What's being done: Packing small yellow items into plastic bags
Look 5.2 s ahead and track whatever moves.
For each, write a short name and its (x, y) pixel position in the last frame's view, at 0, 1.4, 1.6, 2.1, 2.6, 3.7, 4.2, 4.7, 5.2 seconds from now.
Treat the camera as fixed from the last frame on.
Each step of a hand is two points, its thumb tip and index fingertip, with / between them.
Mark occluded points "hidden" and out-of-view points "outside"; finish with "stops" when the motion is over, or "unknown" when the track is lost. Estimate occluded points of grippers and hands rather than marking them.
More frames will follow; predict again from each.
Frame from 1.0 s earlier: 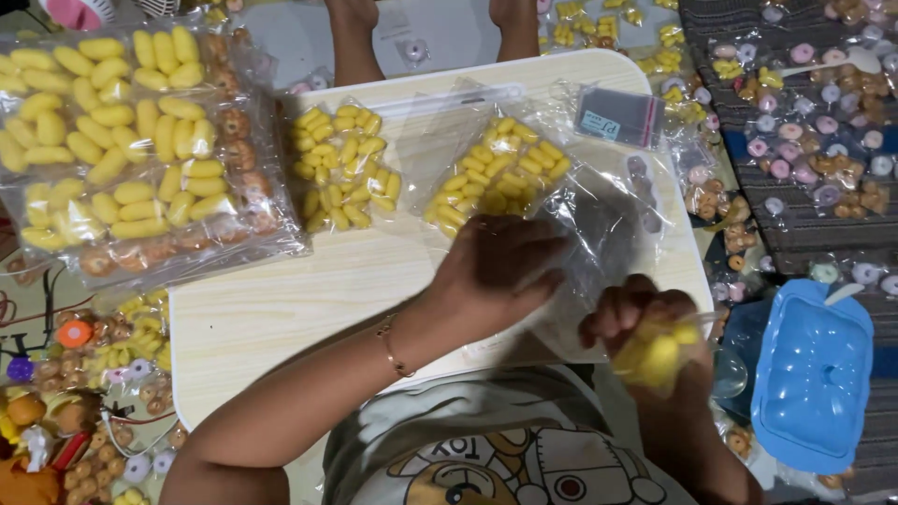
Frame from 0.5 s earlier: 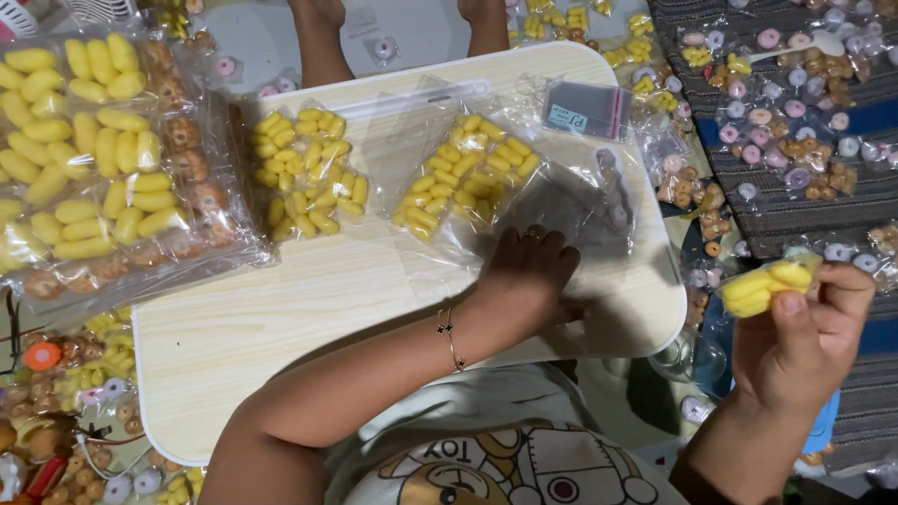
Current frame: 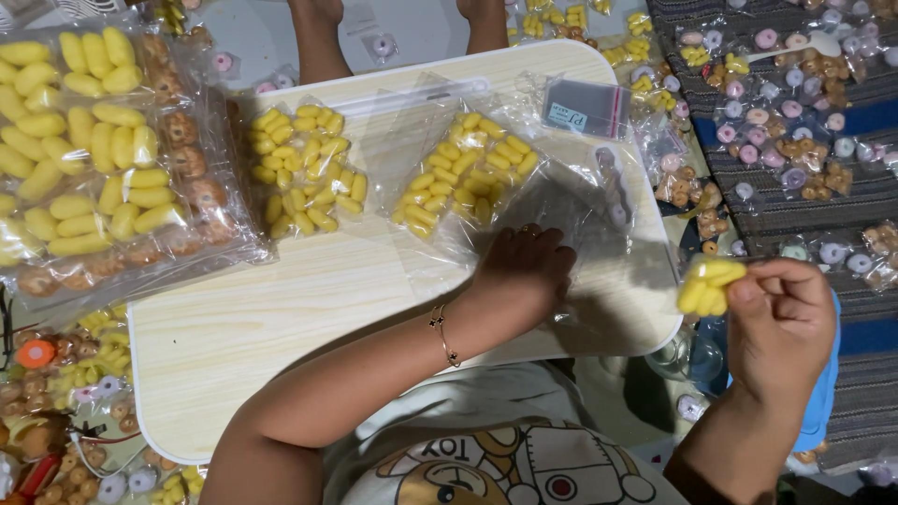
small packet of yellow pieces: (709, 285) (565, 263) (555, 267) (553, 268) (553, 262) (510, 255) (493, 252) (493, 251) (485, 250)
left hand: (552, 275)/(553, 271) (492, 207)/(511, 172) (487, 207)/(507, 172) (490, 213)/(500, 176) (482, 205)/(497, 163) (484, 203)/(503, 173) (485, 202)/(505, 172) (482, 199)/(498, 166) (489, 208)/(500, 170)
right hand: (734, 286)/(754, 273) (577, 284)/(572, 262) (578, 287)/(577, 264) (573, 281)/(577, 258) (565, 287)/(560, 255) (530, 280)/(551, 276) (510, 277)/(505, 260) (522, 269)/(498, 256) (506, 273)/(507, 255)

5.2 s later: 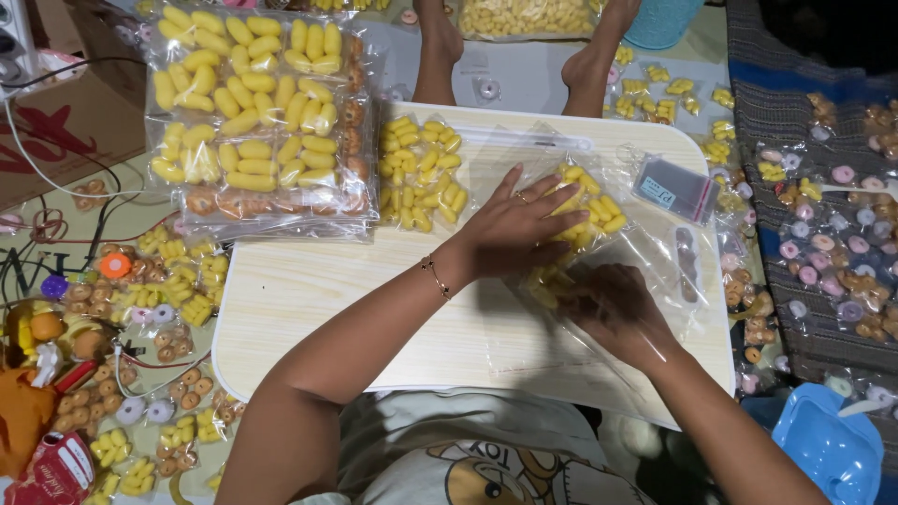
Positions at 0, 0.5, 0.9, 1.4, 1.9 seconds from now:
right hand: (565, 312)/(568, 297) (564, 309)/(553, 291) (561, 314)/(548, 293) (565, 310)/(548, 284) (563, 298)/(549, 276)

